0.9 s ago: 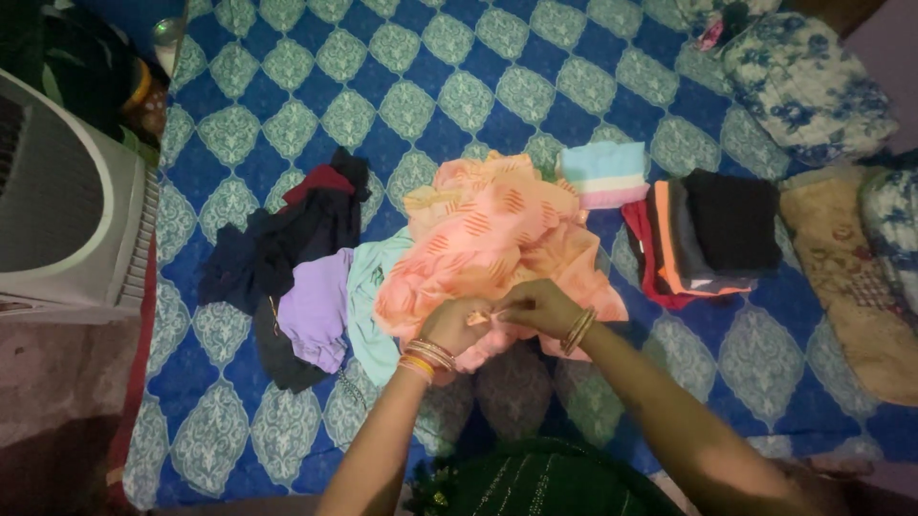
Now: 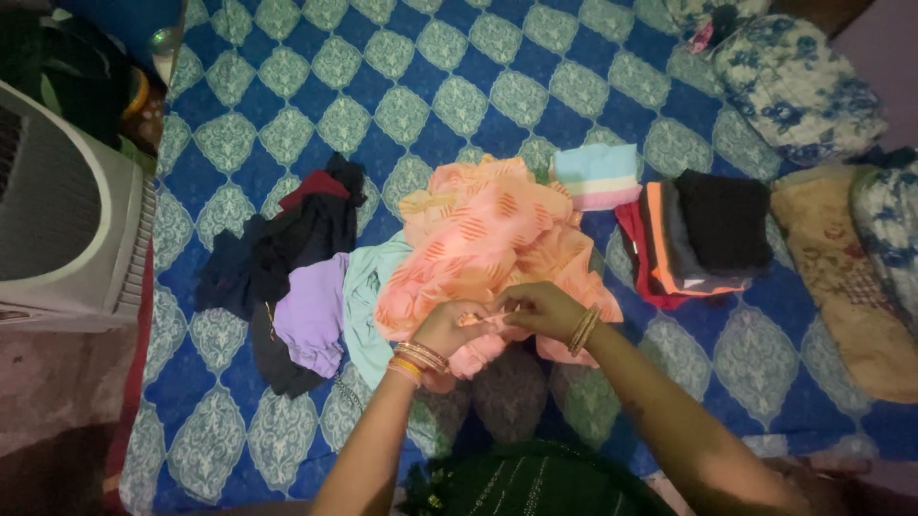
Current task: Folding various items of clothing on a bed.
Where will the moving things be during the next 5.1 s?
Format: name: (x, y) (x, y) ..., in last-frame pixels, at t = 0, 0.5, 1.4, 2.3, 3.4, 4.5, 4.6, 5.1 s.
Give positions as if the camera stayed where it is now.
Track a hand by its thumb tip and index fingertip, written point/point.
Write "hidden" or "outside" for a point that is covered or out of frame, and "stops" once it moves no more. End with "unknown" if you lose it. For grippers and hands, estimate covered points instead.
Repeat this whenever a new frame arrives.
peach patterned cloth: (488, 264) (486, 261) (482, 260) (438, 270) (462, 264) (470, 271) (465, 271) (455, 265)
left hand: (491, 327)/(490, 323) (456, 293)/(452, 286) (415, 262)/(408, 262) (194, 284)/(206, 288) (377, 260)/(377, 260) (380, 260)/(379, 261) (364, 259)/(364, 260) (319, 263)/(311, 262)
right hand: (508, 321)/(497, 308) (523, 297)/(519, 282) (499, 325)/(509, 314) (596, 350)/(595, 340) (469, 385)/(468, 375) (498, 346)/(481, 334) (509, 320)/(496, 314) (562, 268)/(560, 262)

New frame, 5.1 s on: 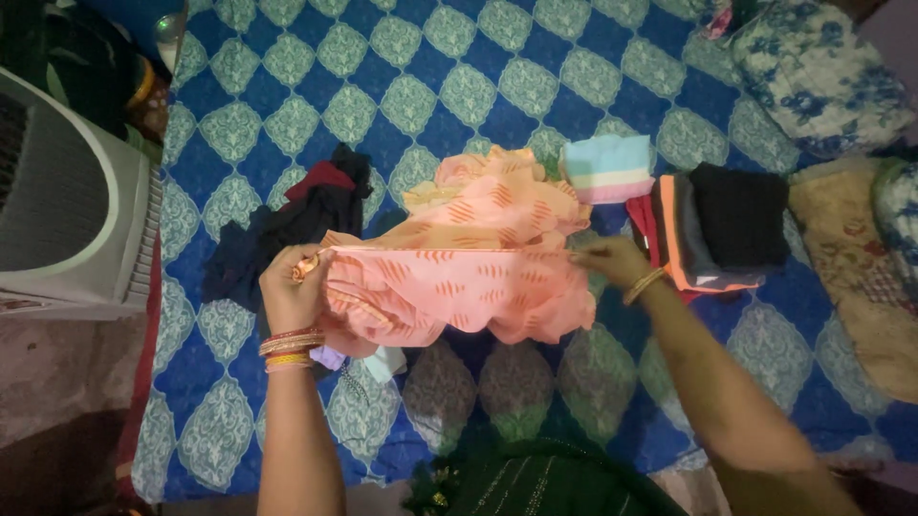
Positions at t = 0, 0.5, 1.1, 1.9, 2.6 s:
peach patterned cloth: (466, 258) (469, 256) (478, 252) (492, 249) (449, 254)
left hand: (329, 254)/(321, 253) (329, 255)/(319, 254) (368, 252)/(361, 252) (428, 233)/(421, 228) (272, 246)/(270, 244)
right hand: (575, 263)/(573, 256) (585, 257)/(588, 255) (552, 254)/(551, 248) (518, 292)/(515, 279) (616, 293)/(616, 280)

